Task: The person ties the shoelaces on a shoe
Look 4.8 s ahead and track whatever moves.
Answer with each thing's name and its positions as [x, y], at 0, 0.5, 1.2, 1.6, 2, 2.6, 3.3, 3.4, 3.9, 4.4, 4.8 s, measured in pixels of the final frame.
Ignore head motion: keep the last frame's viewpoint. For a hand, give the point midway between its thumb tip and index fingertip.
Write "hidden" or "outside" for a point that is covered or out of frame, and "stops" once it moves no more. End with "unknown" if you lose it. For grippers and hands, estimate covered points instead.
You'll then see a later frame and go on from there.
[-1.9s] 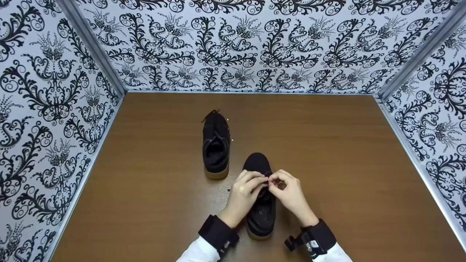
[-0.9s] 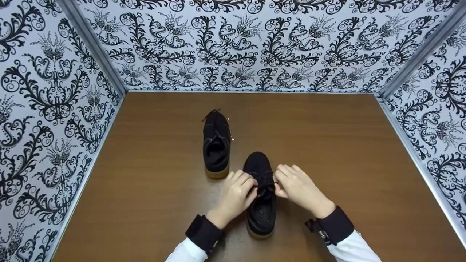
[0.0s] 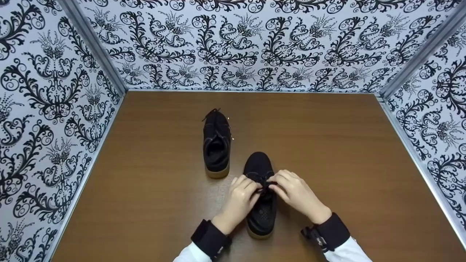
black lace-up sneaker with tan sole: [261, 194] [260, 194] [261, 195] [261, 195] [260, 195] [261, 195] [262, 194] [264, 193] [287, 172] [318, 145] [326, 140]
left hand: [263, 190] [251, 191] [242, 193] [240, 195] [241, 193] [249, 200] [254, 195] [256, 194] [278, 172] [308, 161] [317, 168]
right hand: [271, 186] [282, 184] [289, 189] [289, 190] [288, 188] [280, 197] [275, 196] [277, 194] [300, 175] [333, 150] [342, 143]

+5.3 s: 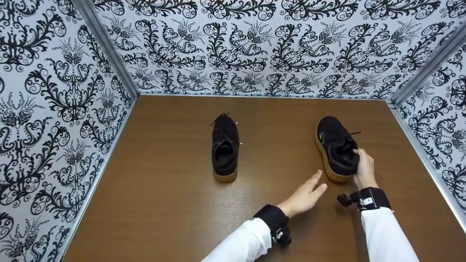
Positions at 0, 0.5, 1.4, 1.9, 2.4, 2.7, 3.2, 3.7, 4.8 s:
black lace-up sneaker with tan sole: [225, 148] [225, 148] [225, 148] [225, 148] [225, 148] [225, 148] [237, 152] [259, 170] [265, 193]
left hand: [325, 179] [327, 185] [264, 158] [210, 139] [214, 147] [215, 147] [226, 150] [248, 170] [255, 194]
right hand: [354, 150] [356, 153] [338, 140] [260, 146] [239, 148] [236, 149] [248, 151] [271, 171] [278, 197]

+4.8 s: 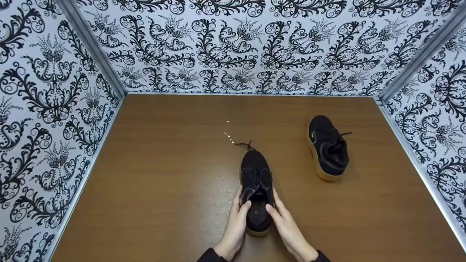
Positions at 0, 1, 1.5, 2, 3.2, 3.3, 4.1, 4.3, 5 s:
left hand: [247, 193] [255, 178] [257, 178] [256, 167] [278, 158] [275, 158] [244, 167] [242, 167] [249, 165]
right hand: [270, 196] [265, 181] [263, 176] [268, 170] [263, 175] [263, 175] [262, 169] [262, 169] [267, 166]

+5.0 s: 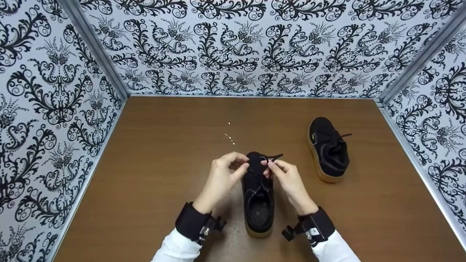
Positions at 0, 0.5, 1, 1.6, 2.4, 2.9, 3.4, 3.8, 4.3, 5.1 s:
left hand: [249, 165] [262, 186] [263, 190] [258, 189] [263, 183] [250, 177] [225, 181] [209, 184] [197, 188] [190, 191]
right hand: [267, 167] [267, 166] [267, 169] [267, 169] [266, 169] [266, 168] [269, 170] [276, 174] [285, 179] [289, 190]

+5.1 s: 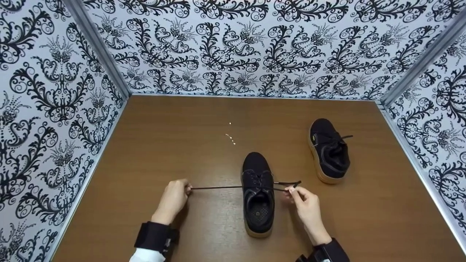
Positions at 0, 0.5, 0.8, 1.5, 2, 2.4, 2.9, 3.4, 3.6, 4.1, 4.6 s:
left hand: [190, 191] [203, 198] [209, 195] [248, 185] [248, 182] [255, 180] [263, 178] stops
right hand: [289, 191] [287, 188] [284, 186] [277, 179] [274, 175] [269, 172] [262, 168] [260, 166] [260, 167] [259, 168] [262, 170]

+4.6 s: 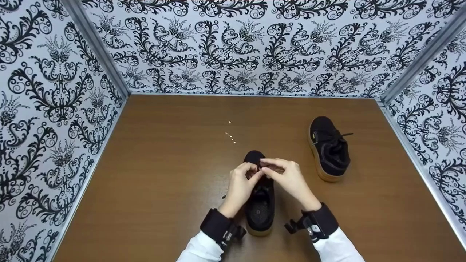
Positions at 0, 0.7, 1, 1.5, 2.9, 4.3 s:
left hand: [262, 174] [262, 173] [261, 171] [243, 167] [235, 178] [263, 172]
right hand: [263, 168] [261, 180] stops

